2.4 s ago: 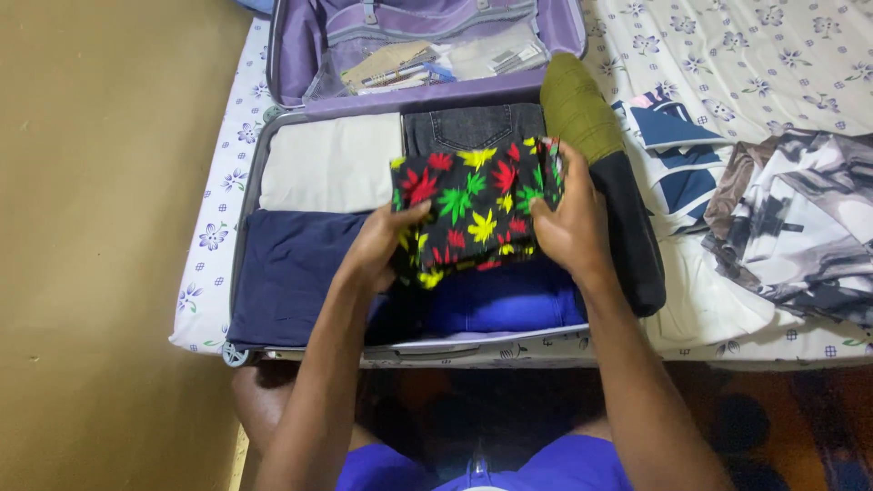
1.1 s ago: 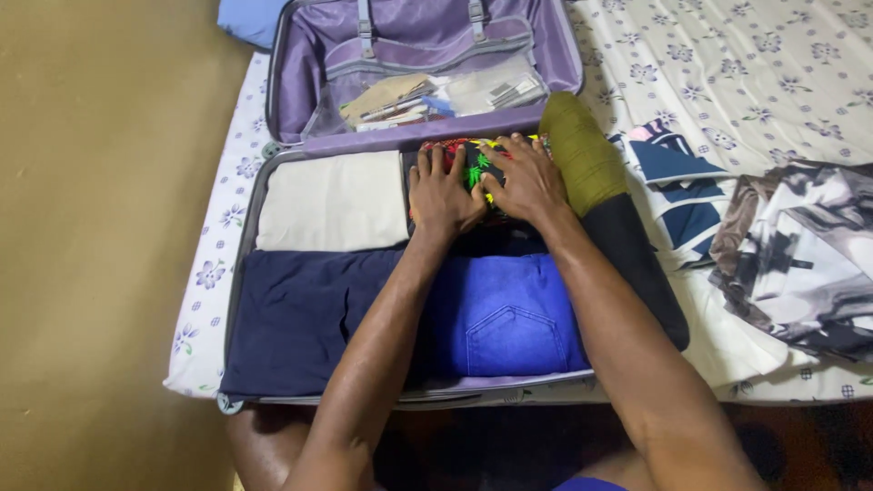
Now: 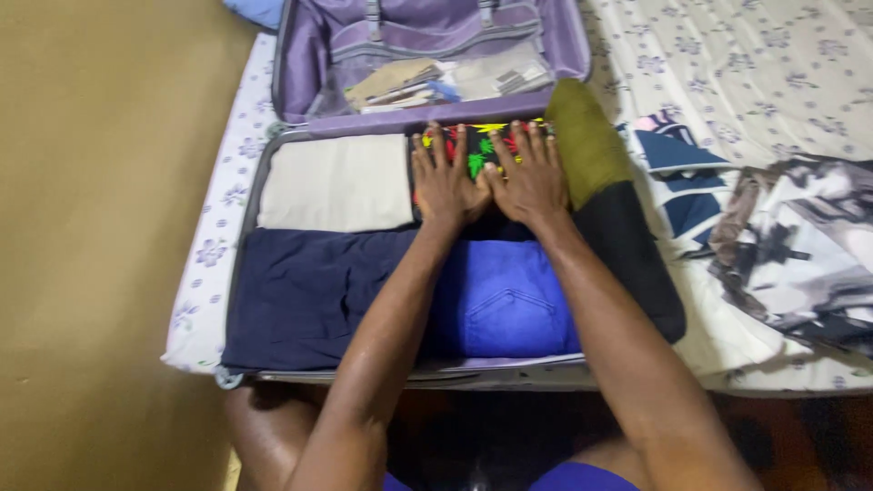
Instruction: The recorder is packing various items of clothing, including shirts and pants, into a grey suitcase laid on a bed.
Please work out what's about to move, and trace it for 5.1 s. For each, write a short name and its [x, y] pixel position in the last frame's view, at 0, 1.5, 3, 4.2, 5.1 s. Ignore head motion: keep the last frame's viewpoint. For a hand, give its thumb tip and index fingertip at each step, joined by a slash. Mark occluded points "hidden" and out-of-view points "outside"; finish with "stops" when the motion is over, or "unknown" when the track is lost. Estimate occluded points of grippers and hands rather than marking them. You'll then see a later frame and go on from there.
white and grey marbled shirt: [816, 245] [816, 245] [865, 234] [659, 274] [439, 283]
brown patterned shirt: [739, 215] [739, 215] [743, 211] [550, 169] [363, 233]
left hand: [486, 171]/[459, 122] [724, 242]/[735, 220] [806, 278]/[836, 250] [508, 291]/[538, 257] [294, 307]/[330, 290]
right hand: [488, 168]/[496, 131] [851, 253]/outside outside/[835, 236] [652, 279]/[662, 242] [452, 273]/[456, 232]

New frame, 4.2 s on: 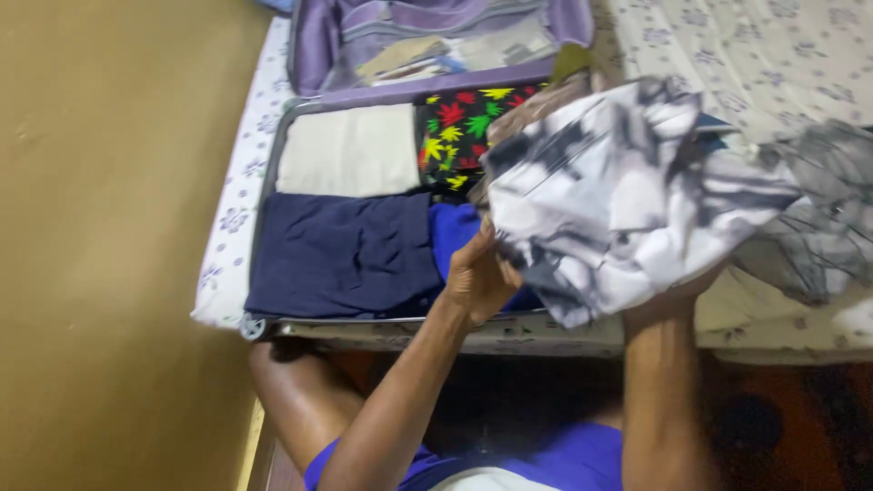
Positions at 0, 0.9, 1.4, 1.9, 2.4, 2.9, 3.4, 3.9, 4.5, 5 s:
white and grey marbled shirt: [621, 202] [423, 229] [336, 186] [335, 178] [322, 177] [311, 176] [307, 177] [306, 155] [315, 165] [308, 161]
brown patterned shirt: [525, 120] [331, 199] [241, 179] [252, 173] [240, 165] [228, 160] [282, 124] stops
left hand: [485, 223]/[514, 198] [295, 247]/[329, 237] [279, 225]/[275, 205] [290, 210]/[266, 195] [287, 212]/[273, 201] [281, 210]/[263, 206] [274, 208]/[235, 201] [369, 180]/[315, 144] [307, 192]/[309, 173] [302, 186]/[306, 167]
right hand: [615, 208]/[628, 181] [439, 219]/[443, 186] [430, 157]/[417, 141] [391, 120]/[362, 122] [365, 98]/[337, 102] [333, 89]/[348, 68] [358, 188]/[361, 174] [364, 135]/[353, 160] [376, 152]/[375, 161] [368, 158]/[368, 162]

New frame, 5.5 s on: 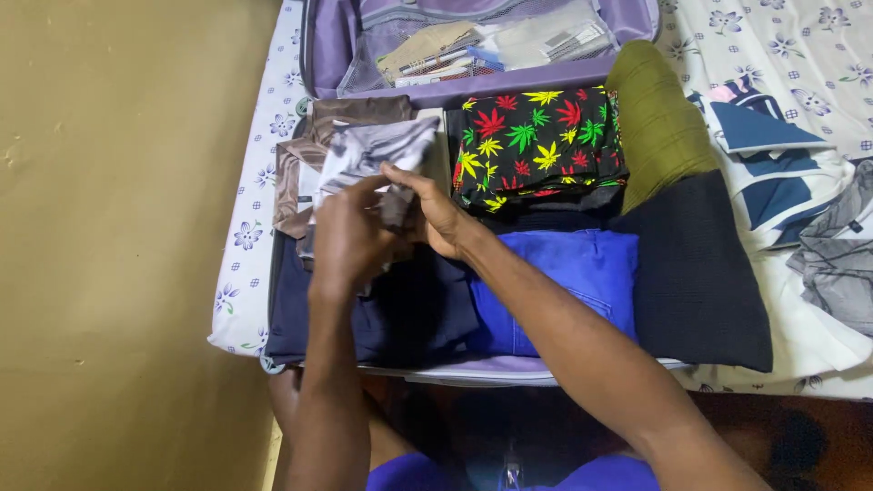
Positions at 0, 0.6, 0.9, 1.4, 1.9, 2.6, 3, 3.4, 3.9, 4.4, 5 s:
white and grey marbled shirt: [371, 170] [373, 200] [372, 208] [344, 249] [347, 255] [320, 257] [328, 252] [327, 254] [339, 239] [354, 275] [354, 275]
brown patterned shirt: [327, 143] [327, 143] [327, 143] [327, 143] [327, 143] [327, 143] [327, 143] [327, 143] [327, 143] [356, 150] [362, 147]
left hand: [385, 220]/[386, 179] [377, 274]/[415, 282] [332, 264]/[356, 246] [320, 309]/[299, 290] [318, 326]/[299, 305] [280, 354]/[268, 346] [312, 352]/[303, 349] [310, 347]/[268, 308] [314, 340]/[289, 311] [433, 203]/[421, 181] [438, 180]/[434, 180]
right hand: [391, 167]/[372, 189] [399, 186]/[377, 192] [397, 192]/[371, 200] [373, 215]/[368, 207] [384, 215]/[393, 204] [330, 294]/[305, 267] [326, 348]/[286, 321] [318, 344]/[285, 298] [337, 339]/[304, 291] [404, 117]/[432, 125] [415, 120]/[430, 122]

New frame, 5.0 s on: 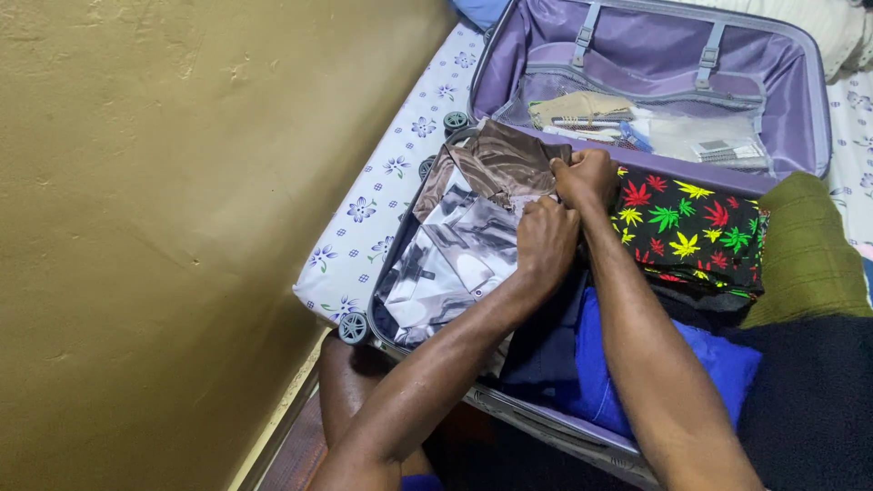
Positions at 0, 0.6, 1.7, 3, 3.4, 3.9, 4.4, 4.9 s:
brown patterned shirt: [499, 166] [474, 190] [496, 180] [499, 164] stops
left hand: [560, 224]/[554, 222] [515, 169]/[522, 133] [499, 176]/[497, 139] [498, 276]/[458, 219] [513, 273]/[497, 237] [660, 369]/[666, 352] [738, 411]/[751, 375] [753, 434]/[765, 373]
right hand: [554, 162]/[565, 169] [529, 150]/[538, 126] [509, 172]/[514, 144] [473, 237]/[473, 194] [550, 242]/[565, 193] [744, 369]/[742, 351] [828, 397]/[870, 361] outside

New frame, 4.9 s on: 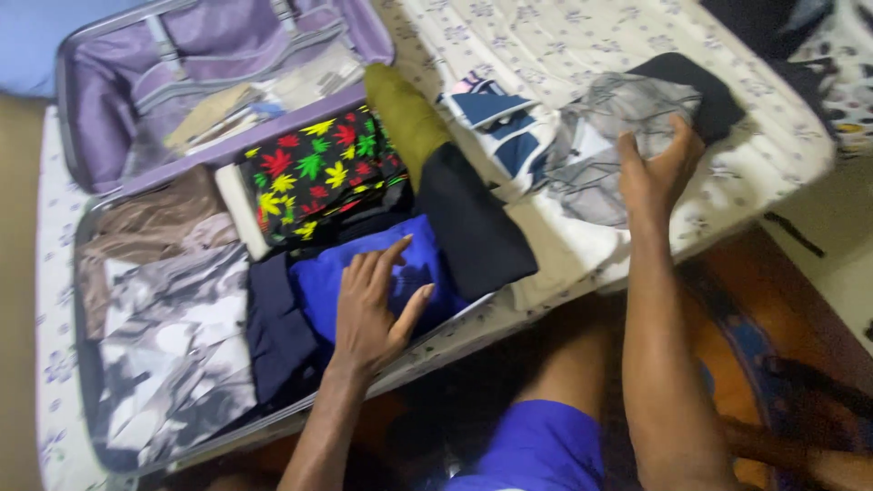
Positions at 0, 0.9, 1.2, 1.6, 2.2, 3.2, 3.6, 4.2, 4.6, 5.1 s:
grey shirt with black line pattern: [614, 143] [612, 152] [612, 147] [539, 159] [407, 279] [263, 221] [272, 216] [265, 225] [284, 227] [283, 222]
left hand: [433, 289]/[410, 240] [518, 226]/[510, 182] [495, 222]/[490, 193] [393, 172]/[430, 155] [381, 268]/[394, 251] [239, 212]/[235, 229] [244, 213]/[243, 211] [187, 206]/[164, 186] [275, 199]/[253, 165] [266, 200]/[246, 163]
right hand: [619, 135]/[664, 113] [619, 157]/[630, 159] [630, 123]/[629, 117] [602, 109]/[582, 100] [470, 218]/[449, 206] [295, 192]/[293, 169] [306, 191]/[315, 168] [285, 172]/[293, 153] [263, 189]/[255, 155] [257, 195]/[248, 158]

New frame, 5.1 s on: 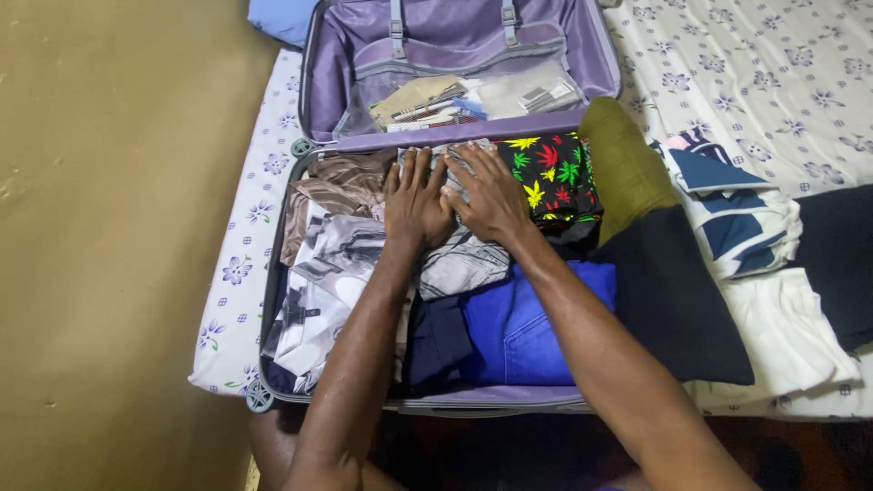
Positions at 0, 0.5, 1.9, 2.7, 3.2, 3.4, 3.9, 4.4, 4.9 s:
grey shirt with black line pattern: [457, 222] [454, 222] [441, 195] stops
teal and white garment: [730, 207] [730, 207] [730, 207] [730, 207] [730, 207] [730, 207] [730, 207] [746, 190] [688, 187]
left hand: [445, 193]/[441, 152] [450, 202]/[441, 161] [496, 269]/[483, 217] [502, 270]/[476, 216] [546, 297]/[539, 258] [583, 317]/[581, 276] [703, 316]/[721, 271] [687, 186]/[678, 180] [649, 154]/[634, 147]
right hand: [447, 190]/[450, 151] [453, 186]/[449, 149] [450, 183]/[446, 144] [484, 174]/[488, 127] [590, 302]/[585, 283] [627, 320]/[622, 304] [743, 294]/[733, 279] [732, 230]/[721, 208] [712, 215]/[722, 188]

